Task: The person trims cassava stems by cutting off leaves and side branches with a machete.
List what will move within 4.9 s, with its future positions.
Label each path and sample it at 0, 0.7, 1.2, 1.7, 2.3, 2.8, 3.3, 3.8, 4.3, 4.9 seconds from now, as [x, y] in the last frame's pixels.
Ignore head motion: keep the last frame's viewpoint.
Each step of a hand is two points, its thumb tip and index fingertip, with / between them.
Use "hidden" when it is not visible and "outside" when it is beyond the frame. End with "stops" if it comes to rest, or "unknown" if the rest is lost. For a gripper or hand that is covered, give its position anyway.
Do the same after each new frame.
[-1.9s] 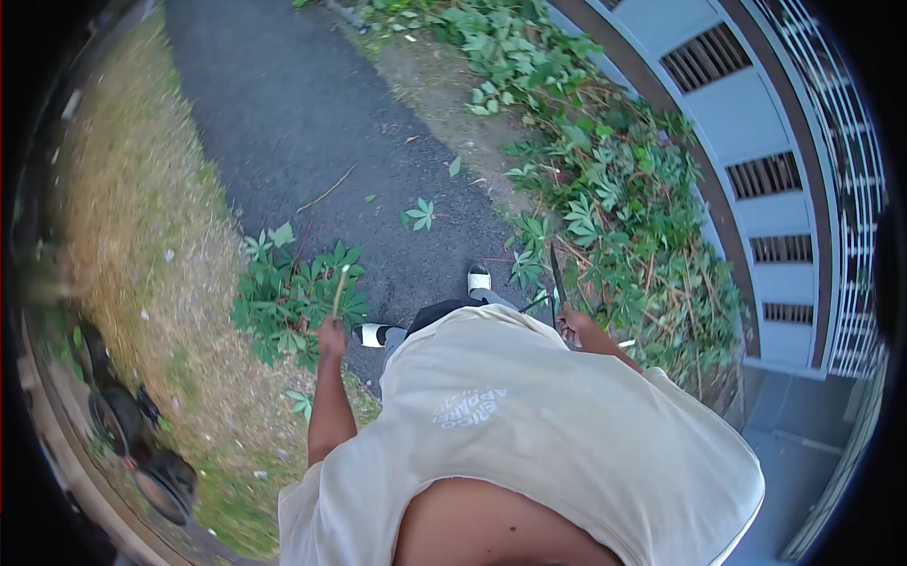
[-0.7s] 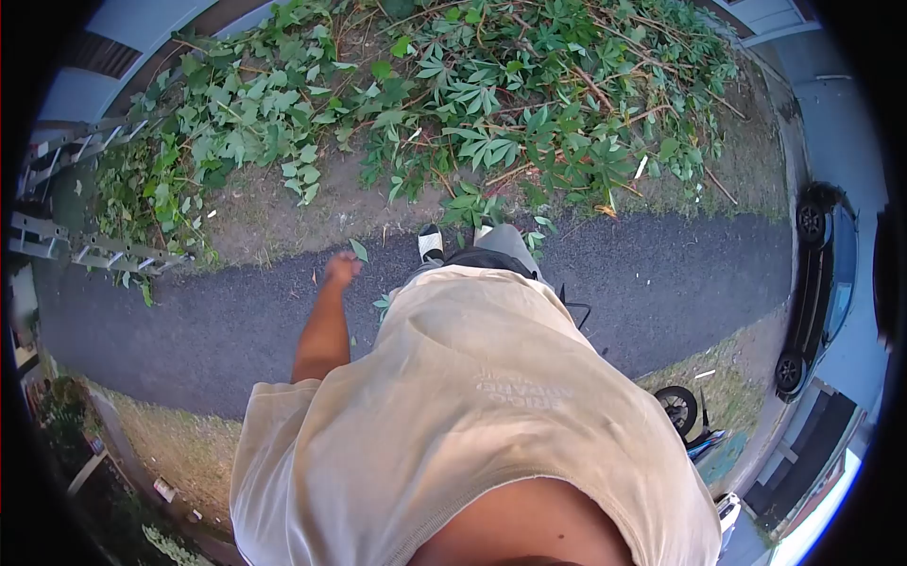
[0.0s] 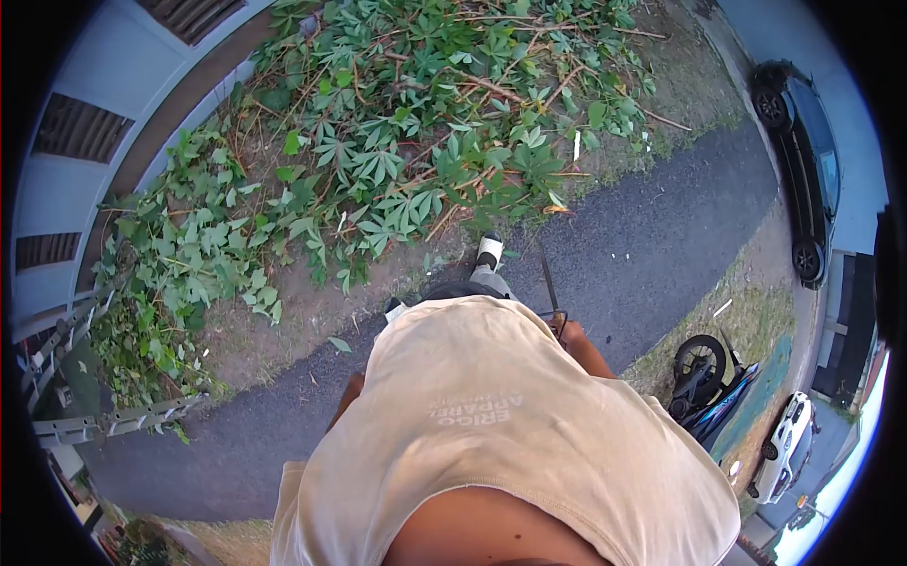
machete: [548, 283] [633, 235] [641, 159] [608, 162] [599, 161] [593, 156] [598, 131] [647, 57] [659, 70] [671, 112]
long knobby cassava stem: hidden hidden [509, 144] [509, 144] [509, 144] [531, 166] [525, 144] [517, 135] [712, 372] [761, 415]
left hand: [373, 370]/[370, 372] [485, 120]/[477, 124] [511, 135]/[500, 133] [512, 150]/[497, 131] [511, 148]/[494, 134] [542, 161]/[528, 158] [550, 132]/[534, 132] [498, 77]/[482, 98] [835, 465]/[810, 497] [803, 408]/[809, 413]
right hand: [547, 317]/[547, 325] [630, 266]/[633, 275] [641, 173]/[641, 175] [621, 174]/[621, 176] [616, 175]/[615, 177] [613, 175]/[614, 177] [624, 157]/[626, 160] [678, 101]/[675, 106] [684, 98]/[687, 105] [695, 138]/[694, 140]

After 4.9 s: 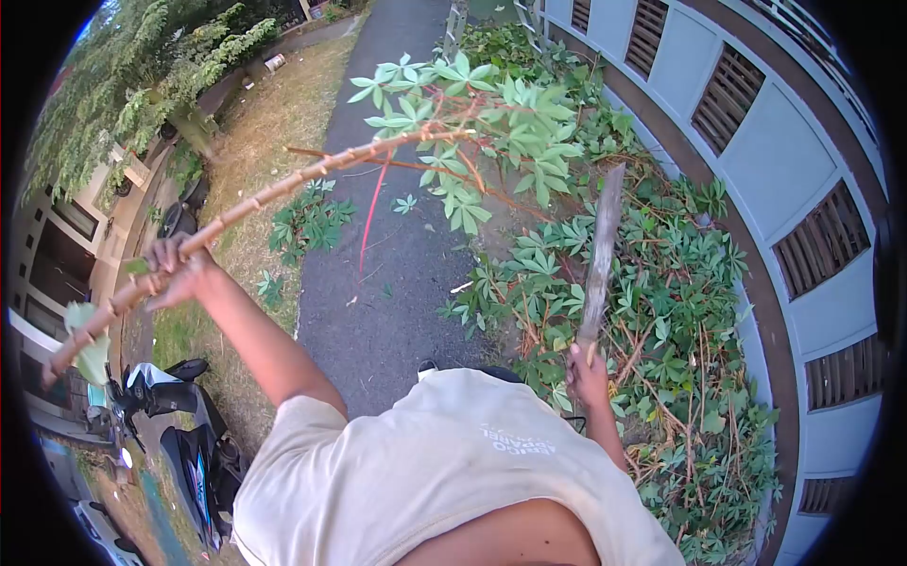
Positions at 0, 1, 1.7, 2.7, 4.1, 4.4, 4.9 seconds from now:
machete: [601, 269] [384, 169] [388, 59] [508, 72] [358, 195] [327, 174] [400, 145]
long knobby cassava stem: [248, 207] [283, 261] [369, 190] [308, 143] [291, 212] [309, 200] [370, 178]
left hand: [144, 314]/[150, 267] [215, 312]/[220, 308] [391, 236]/[384, 236] [296, 215]/[301, 207] [290, 229]/[297, 247] [301, 203]/[304, 225] [358, 177]/[353, 200]
right hand: [575, 345]/[571, 359] [347, 181]/[353, 188] [345, 118]/[348, 132] [471, 88]/[470, 93] [395, 182]/[411, 170] [354, 160]/[363, 148] [431, 142]/[446, 136]

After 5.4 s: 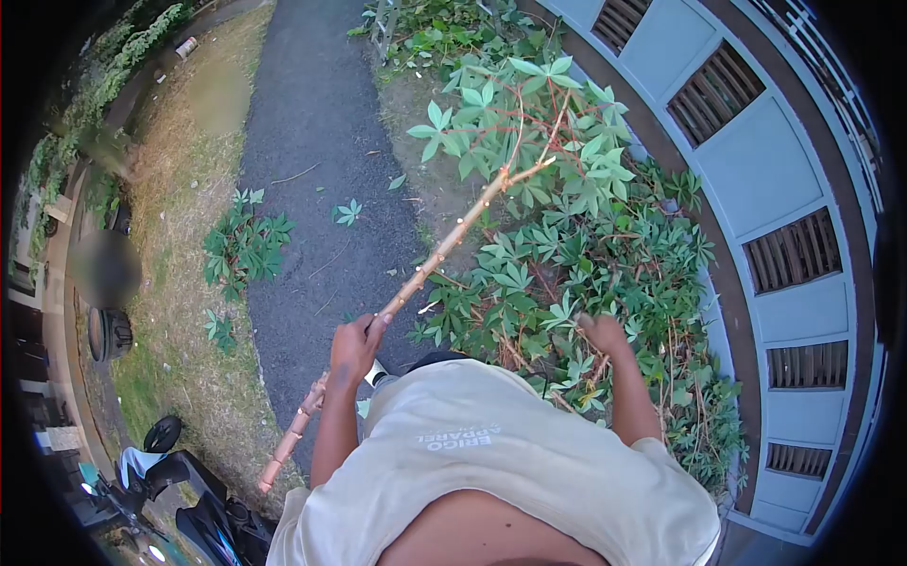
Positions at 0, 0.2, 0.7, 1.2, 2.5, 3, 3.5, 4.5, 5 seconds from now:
machete: hidden hidden hidden hidden [146, 222] [134, 220] [123, 219] [136, 210] [132, 217]
long knobby cassava stem: [407, 290] [405, 266] [305, 279] [185, 328] [130, 281] [115, 277] [118, 273] [112, 272] [121, 297]
left hand: [385, 317]/[376, 339] [376, 311]/[366, 322] [301, 335]/[302, 349] [193, 366]/[202, 376] [128, 308]/[130, 315] [110, 309]/[112, 320] [111, 307]/[111, 319] [105, 304]/[105, 315] [117, 317]/[119, 328]
right hand: [578, 315]/[594, 327] [558, 355]/[566, 373] [452, 339]/[467, 350] [220, 269]/[238, 280] [149, 217]/[161, 211] [137, 214]/[150, 212] [133, 222]/[145, 219] [138, 211]/[149, 212] [150, 224]/[161, 229]

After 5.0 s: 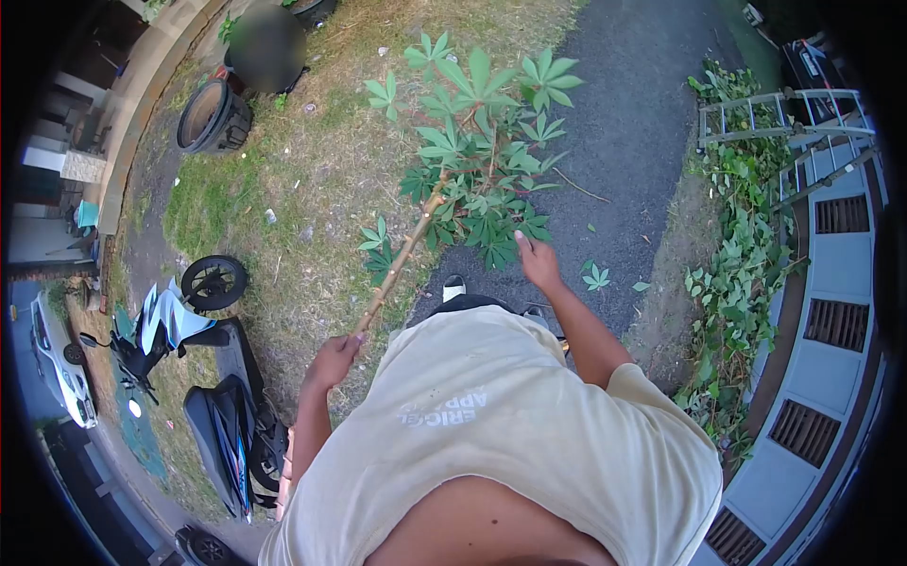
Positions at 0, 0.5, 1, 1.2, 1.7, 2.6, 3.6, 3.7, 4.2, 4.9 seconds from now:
machete: [485, 172] [463, 167] [396, 107] [419, 146] [371, 173] [390, 140] [457, 154] [452, 150] [411, 195] [410, 190]
long knobby cassava stem: [378, 297] [335, 303] [331, 313] [325, 303] [338, 301] [353, 310] [334, 332] [330, 337] [330, 339] [331, 346]
left hand: [361, 340]/[356, 357] [334, 326]/[327, 332] [331, 347]/[324, 346] [322, 347]/[315, 345] [337, 352]/[330, 349] [353, 362]/[350, 362] [326, 386]/[316, 374] [322, 386]/[313, 376] [316, 385]/[309, 382] [314, 394]/[308, 398]
right hand: [519, 234]/[523, 250] [477, 214]/[490, 225] [449, 184]/[462, 192] [462, 201]/[479, 206] [445, 228]/[465, 223] [448, 181]/[475, 182] [495, 203]/[515, 209] [495, 200]/[515, 207] [471, 219]/[495, 214] [481, 208]/[505, 202]

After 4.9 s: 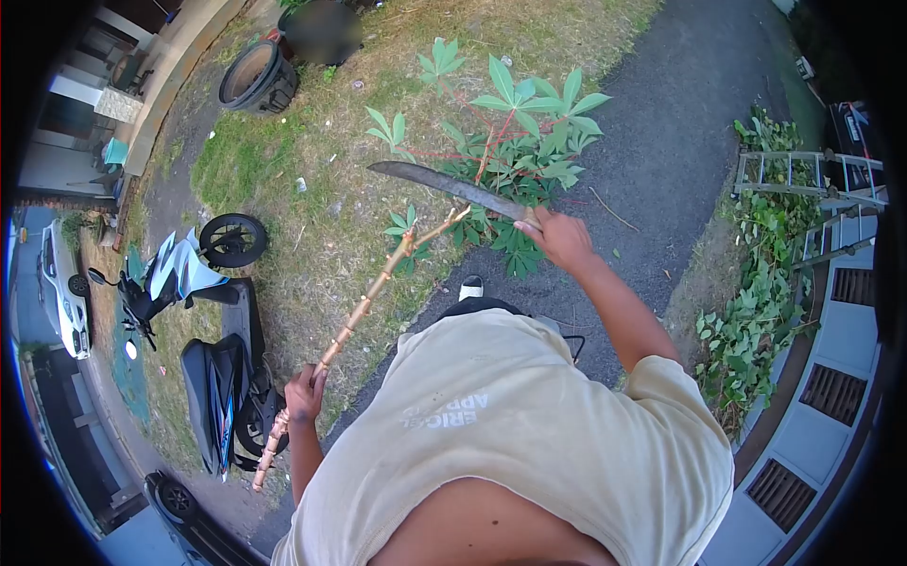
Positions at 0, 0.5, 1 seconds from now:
machete: [456, 188] [480, 174] [473, 197]

